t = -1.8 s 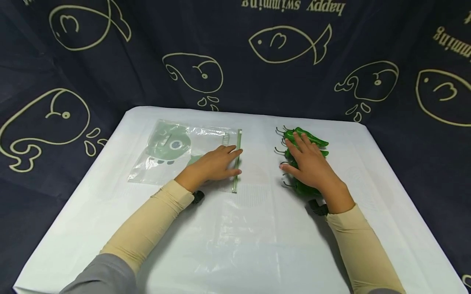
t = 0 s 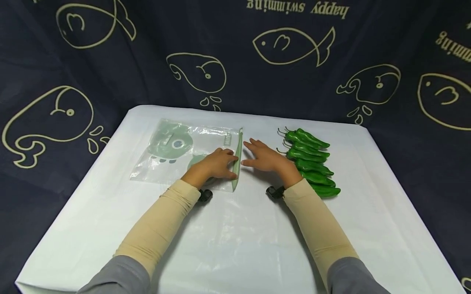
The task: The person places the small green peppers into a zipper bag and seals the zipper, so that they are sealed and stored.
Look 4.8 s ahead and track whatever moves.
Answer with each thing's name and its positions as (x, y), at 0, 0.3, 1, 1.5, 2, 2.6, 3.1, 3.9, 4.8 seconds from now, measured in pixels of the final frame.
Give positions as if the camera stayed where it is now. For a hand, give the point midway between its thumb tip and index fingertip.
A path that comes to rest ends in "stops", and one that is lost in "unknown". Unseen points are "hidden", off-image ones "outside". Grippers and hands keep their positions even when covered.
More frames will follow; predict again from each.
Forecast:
left hand: (239, 168) (238, 168) (238, 168) (237, 169) (235, 170) (235, 162) (226, 157) (222, 152) (222, 149)

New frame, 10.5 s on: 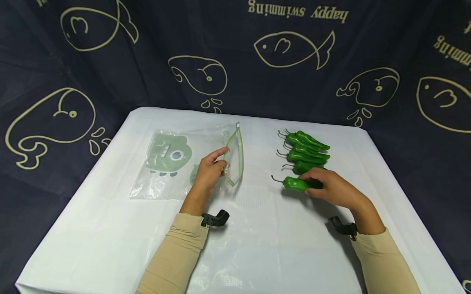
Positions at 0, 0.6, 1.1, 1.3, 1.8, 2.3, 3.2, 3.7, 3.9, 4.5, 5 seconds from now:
small green pepper: (302, 185) (288, 177) (273, 170) (268, 169) (261, 166) (254, 168) (243, 175) (236, 178) (235, 179) (233, 182) (232, 183)
right hand: (304, 188) (289, 180) (273, 174) (268, 171) (260, 168) (254, 171) (239, 179) (236, 180) (237, 180) (240, 180) (242, 183)

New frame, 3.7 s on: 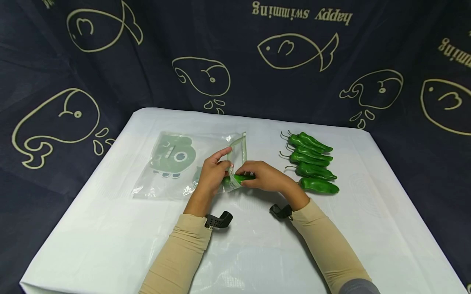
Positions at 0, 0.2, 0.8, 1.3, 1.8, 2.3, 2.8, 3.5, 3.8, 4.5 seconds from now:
small green pepper: (239, 180) (238, 180) (236, 183) (235, 184) (235, 186) (234, 186) (232, 186) (228, 186) stops

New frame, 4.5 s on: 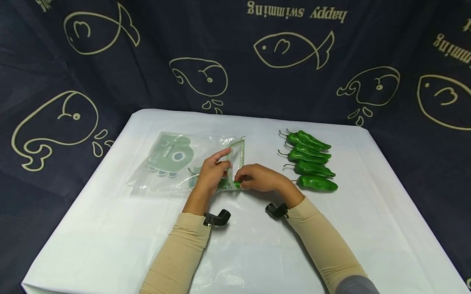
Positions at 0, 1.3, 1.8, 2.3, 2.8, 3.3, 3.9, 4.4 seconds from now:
right hand: (239, 185) (235, 185) (234, 185) (248, 182) (287, 180) (313, 178) (320, 184) (317, 185)

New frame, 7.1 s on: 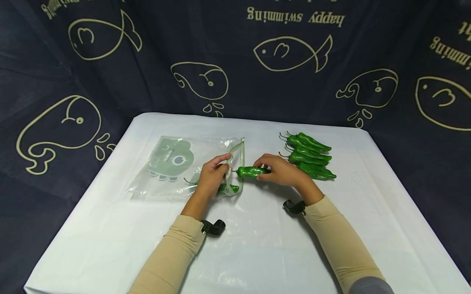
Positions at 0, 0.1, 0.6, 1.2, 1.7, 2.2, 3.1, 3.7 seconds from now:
small green pepper: (255, 173) (252, 173) (246, 176) (238, 178) (237, 179) (238, 180) (234, 179) (232, 180)
right hand: (255, 174) (253, 174) (245, 177) (239, 179) (241, 180) (247, 181) (241, 180) (240, 179)

